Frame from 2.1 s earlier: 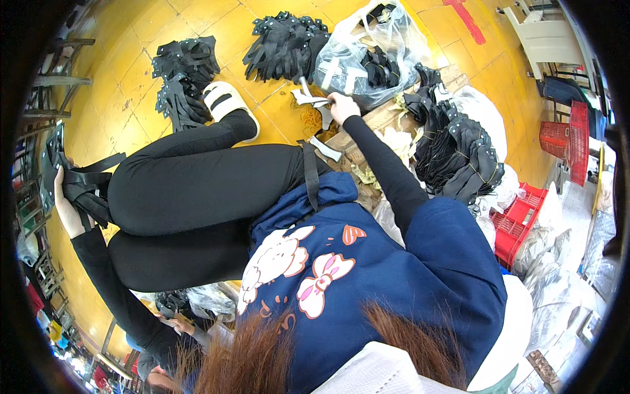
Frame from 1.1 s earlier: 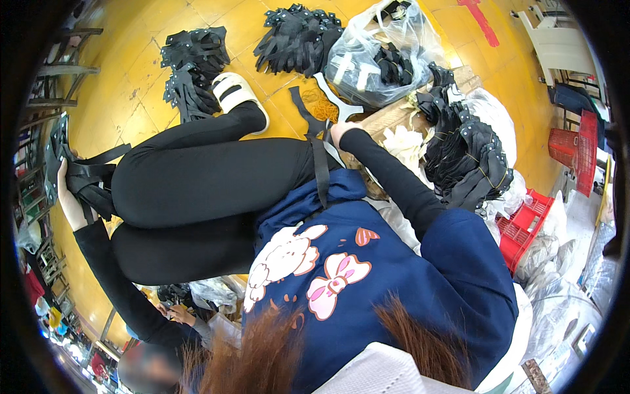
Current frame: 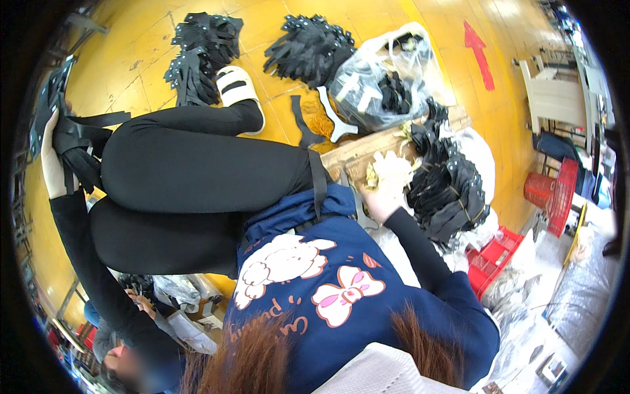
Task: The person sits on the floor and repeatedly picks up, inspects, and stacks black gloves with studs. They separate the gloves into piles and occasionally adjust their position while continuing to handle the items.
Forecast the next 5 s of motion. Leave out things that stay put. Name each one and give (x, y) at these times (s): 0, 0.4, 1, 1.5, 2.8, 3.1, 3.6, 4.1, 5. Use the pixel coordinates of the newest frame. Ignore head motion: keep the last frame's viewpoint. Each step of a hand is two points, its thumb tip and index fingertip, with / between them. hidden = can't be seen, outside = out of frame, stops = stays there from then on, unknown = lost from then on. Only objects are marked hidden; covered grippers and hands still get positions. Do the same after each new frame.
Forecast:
large bundle of black fabric pieces: (67, 133) (66, 133) (66, 189) (66, 193) (60, 165) (52, 193) (49, 183) (51, 180) (154, 9)
black Y-shaped fabric piece: (307, 134) (302, 124) (334, 132) (334, 146) hidden hidden hidden hidden hidden
white-backed Y-shaped fabric piece: (338, 124) (338, 124) (330, 105) (332, 121) hidden hidden hidden hidden hidden
left hand: (58, 112)/(67, 98) (56, 121)/(66, 107) (47, 167)/(53, 154) (43, 177)/(50, 160) (39, 167)/(50, 140) (38, 192)/(45, 163) (36, 187)/(45, 154) (41, 181)/(50, 154) (177, 174)/(171, 171)
right hand: (364, 199)/(360, 185) (300, 127)/(311, 118) (337, 129)/(339, 125) (335, 138)/(343, 132) (243, 100)/(236, 92) (236, 112)/(234, 97) (234, 106)/(235, 98) (224, 50)/(220, 51) (148, 2)/(147, 1)

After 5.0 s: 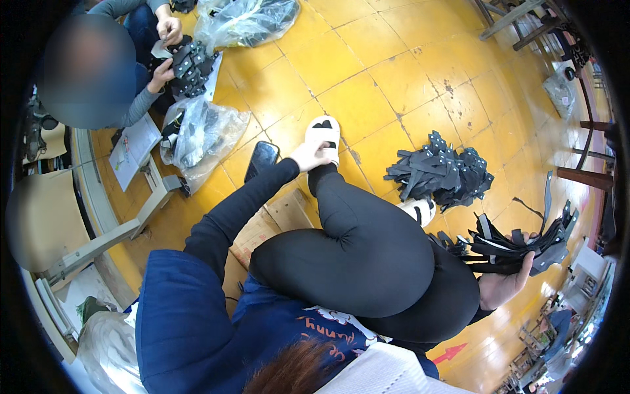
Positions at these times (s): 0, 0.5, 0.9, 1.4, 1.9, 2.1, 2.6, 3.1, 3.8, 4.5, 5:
large bundle of black fabric pieces: (522, 251) (534, 236) (553, 216) (544, 200) (536, 181) (535, 178) (538, 177) (536, 182) (536, 184) (539, 181) (528, 168)
small stack of black fabric pieces: hidden hidden hidden hidden hidden hidden (533, 248) (524, 225) (525, 234) (509, 229) (516, 218)
left hand: (333, 157)/(334, 143) (323, 150)/(328, 136) (534, 259)/(530, 237) (539, 237)/(544, 213) (528, 213)/(537, 197) (523, 216)/(536, 193) (537, 203)/(537, 188) (533, 202)/(539, 187) (531, 200)/(536, 187) (535, 186)/(535, 194) (520, 174)/(521, 190)
right hand: (529, 257)/(532, 237) (523, 246)/(522, 225) (517, 259)/(532, 225) (536, 232)/(554, 235) (513, 218)/(538, 212) (518, 222)/(552, 216) (528, 249)/(533, 268) (512, 228)/(527, 233) (526, 230)/(544, 238) (511, 236)/(526, 243) (511, 226)/(533, 225)

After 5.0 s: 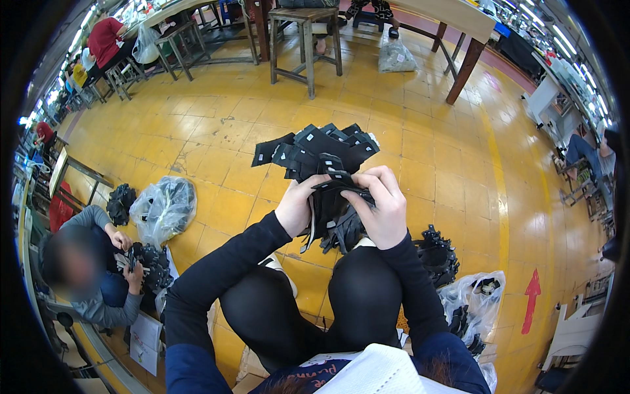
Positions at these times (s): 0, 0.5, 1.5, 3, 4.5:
large bundle of black fabric pieces: (321, 160) (327, 162) (280, 151) (292, 170) (384, 197)
small stack of black fabric pieces: (340, 189) (346, 191) (411, 201) hidden hidden
left hand: (317, 169)/(337, 172) (329, 168)/(342, 166) (300, 167)/(307, 157) (301, 175)/(309, 171) (382, 227)/(382, 211)
right hand: (350, 195)/(351, 177) (359, 194)/(362, 188) (422, 206)/(425, 200) (385, 242)/(386, 239) (417, 192)/(414, 177)

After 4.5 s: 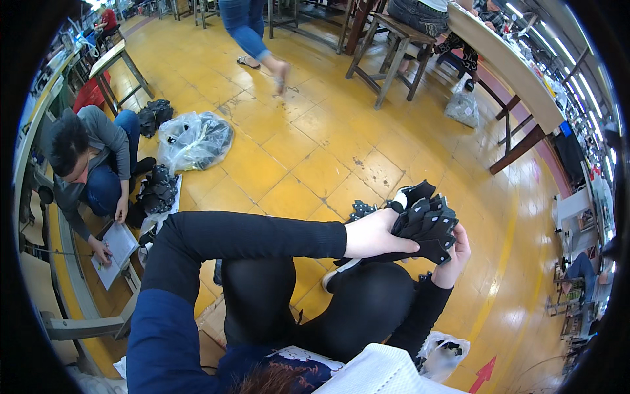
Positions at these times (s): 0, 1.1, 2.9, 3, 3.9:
large bundle of black fabric pieces: (421, 225) (411, 181) (386, 189) (386, 190) (391, 176)
stack of black white-backed fabric pieces: hidden (451, 212) (409, 224) (410, 225) (403, 221)
left hand: (415, 248)/(418, 235) (418, 206)/(419, 174) (393, 199)/(399, 189) (392, 198)/(399, 189) (396, 188)/(404, 185)
right hand: (447, 234)/(449, 220) (452, 217)/(459, 206) (401, 227)/(420, 209) (400, 228)/(418, 210) (408, 226)/(419, 221)

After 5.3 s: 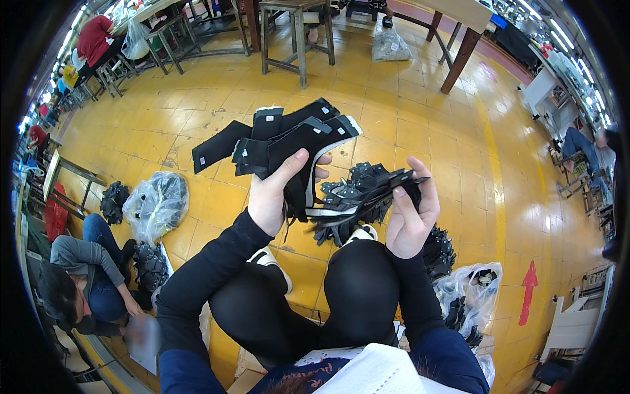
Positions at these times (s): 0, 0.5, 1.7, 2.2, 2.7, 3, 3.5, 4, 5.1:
large bundle of black fabric pieces: (287, 146) (299, 161) (292, 158) (213, 141) (264, 148) (296, 156) (285, 151) (299, 176) (326, 186)
stack of black white-backed fabric pieces: (374, 195) (359, 193) (350, 216) (344, 212) (324, 209) (345, 199) (341, 202) (416, 253) hidden
left hand: (304, 153)/(315, 145) (318, 162)/(332, 159) (335, 185)/(340, 173) (230, 132)/(238, 123) (300, 164)/(293, 145) (320, 183)/(323, 166) (302, 168)/(307, 168) (301, 179)/(306, 170) (334, 205)/(340, 192)
right hand: (391, 188)/(409, 158) (368, 193)/(378, 185) (366, 208)/(366, 204) (377, 211)/(381, 208) (338, 203)/(337, 193) (359, 194)/(363, 186) (349, 196)/(354, 186) (421, 251)/(425, 243) (395, 197)/(400, 183)

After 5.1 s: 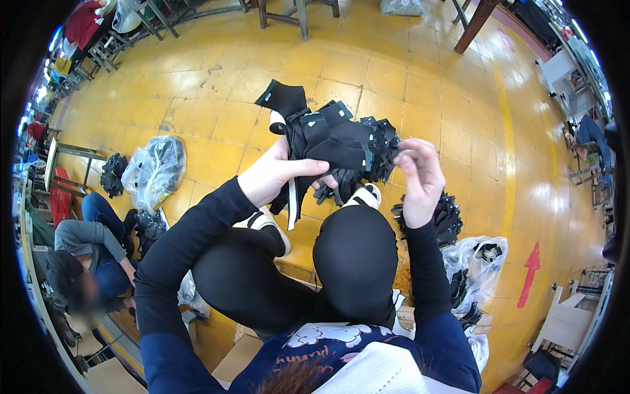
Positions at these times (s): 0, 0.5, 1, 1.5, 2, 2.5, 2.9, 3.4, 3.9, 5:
large bundle of black fabric pieces: (317, 143) (301, 127) (285, 120) (293, 124) (311, 155) (313, 156) (325, 163) (306, 146) (311, 145) (328, 139)
few black Y-shaped fabric pieces: hidden (338, 145) (356, 154) (357, 147) (368, 128) (376, 135) (412, 118) (406, 135) (376, 140) hidden
left hand: (324, 165)/(334, 150) (307, 140)/(321, 127) (294, 123)/(308, 121) (293, 112)/(322, 117) (327, 179)/(333, 154) (332, 185)/(340, 151) (329, 195)/(339, 164) (309, 169)/(316, 139) (311, 168)/(316, 141) (315, 163)/(327, 114)
right hand: (398, 158)/(404, 142) (357, 169)/(364, 148) (377, 159)/(391, 158) (379, 147)/(383, 156) (377, 141)/(370, 135) (377, 145)/(384, 148) (441, 134)/(437, 135) (421, 138)/(427, 132) (369, 150)/(376, 143) (337, 133)/(336, 128)

